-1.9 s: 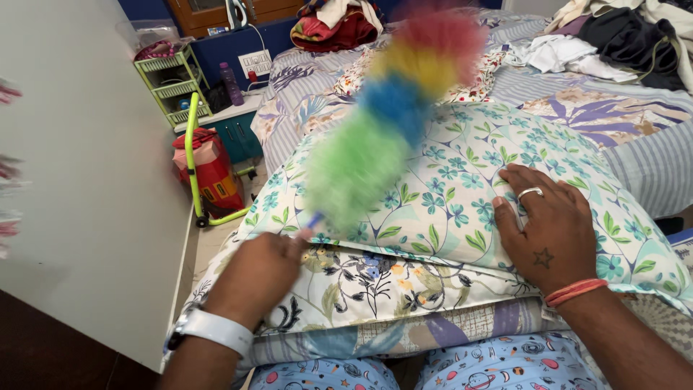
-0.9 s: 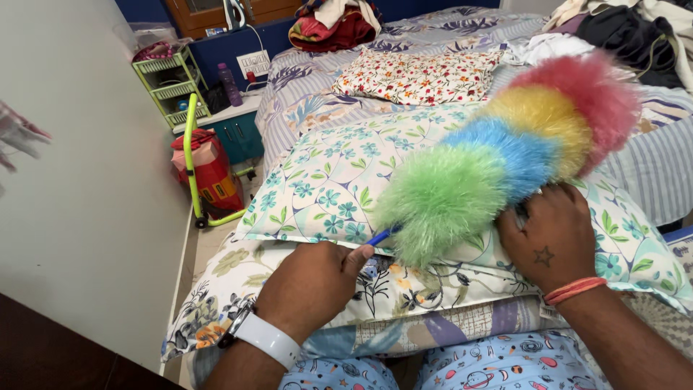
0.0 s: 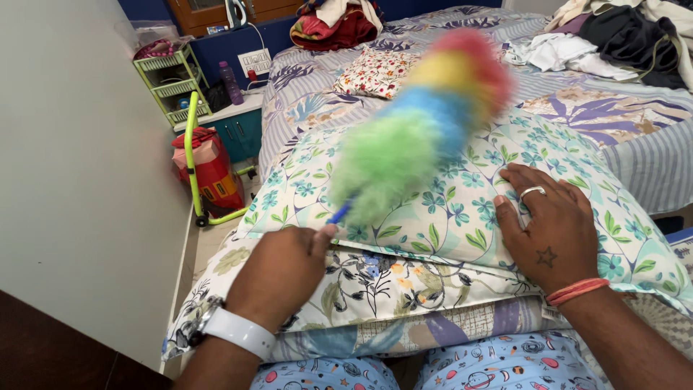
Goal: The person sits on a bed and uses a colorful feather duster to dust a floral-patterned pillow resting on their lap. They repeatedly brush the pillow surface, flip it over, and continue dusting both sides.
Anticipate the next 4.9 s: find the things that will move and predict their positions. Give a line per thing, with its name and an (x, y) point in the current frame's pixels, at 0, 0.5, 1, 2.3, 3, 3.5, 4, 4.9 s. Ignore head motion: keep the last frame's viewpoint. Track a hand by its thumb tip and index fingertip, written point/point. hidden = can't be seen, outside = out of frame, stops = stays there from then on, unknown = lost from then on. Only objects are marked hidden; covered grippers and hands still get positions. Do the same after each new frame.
rainbow feather duster with blue handle: (409, 139) (442, 162) (393, 138) (464, 154) (337, 134) (404, 133) (487, 165) (346, 122)
left hand: (330, 226)/(316, 258) (348, 229)/(330, 262) (303, 214)/(291, 244) (378, 245)/(356, 283) (271, 222)/(261, 253) (340, 235)/(330, 264) (381, 251)/(365, 280) (313, 230)/(317, 270)
right hand: (500, 201)/(504, 175) (501, 201)/(503, 175) (500, 202)/(503, 175) (504, 210)/(510, 189) (499, 202)/(501, 176) (499, 201)/(503, 175) (504, 210)/(515, 198) (459, 265)/(476, 180)

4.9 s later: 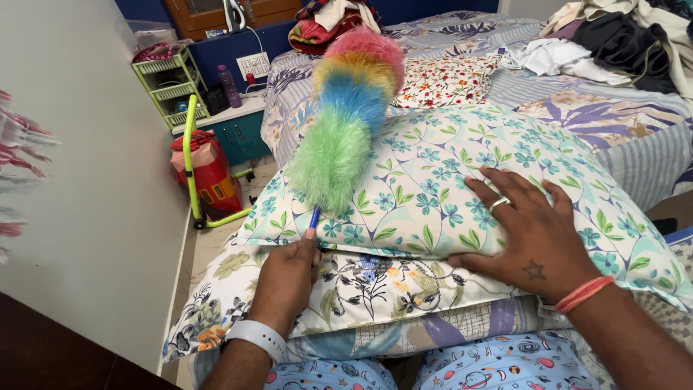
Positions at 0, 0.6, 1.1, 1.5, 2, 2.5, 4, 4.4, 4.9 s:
rainbow feather duster with blue handle: (344, 125) (353, 111) (357, 52) (384, 30) (403, 74) (399, 84) (323, 117) outside outside
white pillow with teal flowers and green leaves: (449, 193) (460, 181) (471, 162) (485, 173) (464, 186) (462, 190) (469, 177) (507, 161) (679, 160)
left hand: (312, 231)/(316, 270) (351, 212)/(359, 245) (400, 180)/(387, 212) (405, 177)/(396, 213) (407, 209)/(389, 239) (406, 214)/(387, 244) (319, 177)/(305, 204) (333, 131)/(335, 138) (470, 91)/(466, 97)
right hand: (456, 265)/(472, 182) (487, 228)/(448, 177) (543, 203)/(499, 154) (575, 210)/(587, 183) (546, 196)/(578, 227) (589, 223)/(571, 255) (601, 163)/(631, 117) (684, 143)/outside outside

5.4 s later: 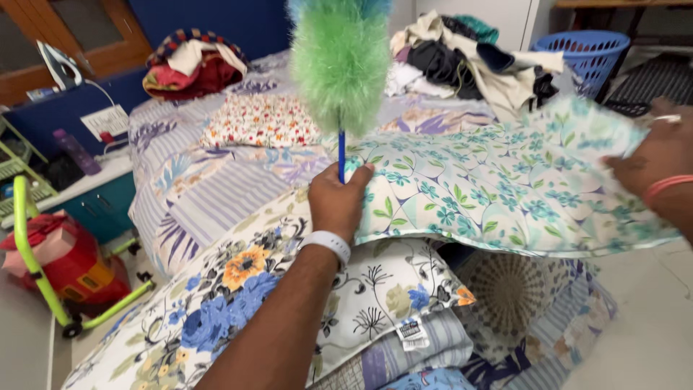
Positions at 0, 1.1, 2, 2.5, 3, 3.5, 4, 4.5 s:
rainbow feather duster with blue handle: (340, 27) (379, 95) (435, 62) (418, 127) (406, 124) (280, 139) (190, 168) (201, 159)
white pillow with teal flowers and green leaves: (498, 190) (429, 206) (502, 144) (493, 237) stops
left hand: (369, 168)/(362, 175) (384, 196)/(385, 197) (440, 155)/(422, 168) (408, 189)/(396, 202) (389, 192)/(397, 195) (275, 205)/(287, 207) (222, 239)/(234, 231) (226, 238)/(239, 234)
right hand: (599, 160)/(638, 128) (409, 245)/(428, 230) (534, 133)/(533, 93) (476, 292)/(464, 248) (438, 235)/(437, 212) (334, 209)/(336, 189) (283, 218)/(281, 194) (224, 294)/(240, 292)

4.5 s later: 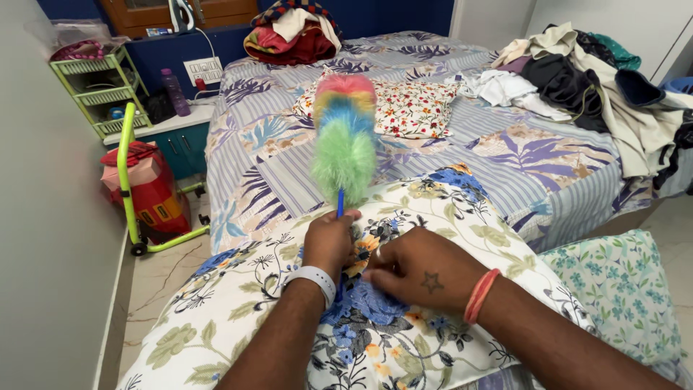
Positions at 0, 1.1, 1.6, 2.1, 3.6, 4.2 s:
rainbow feather duster with blue handle: (345, 132) (318, 166) (324, 168) (331, 171) (342, 173) (343, 170)
left hand: (349, 216)/(359, 215) (370, 220)/(370, 241) (372, 225)/(370, 243) (370, 227)/(371, 243) (367, 206)/(356, 215) (359, 210)/(348, 223)
right hand: (371, 278)/(379, 279) (362, 267)/(368, 278) (366, 269)/(368, 281) (351, 267)/(381, 261) (364, 120)/(388, 112) (396, 204)/(410, 187)

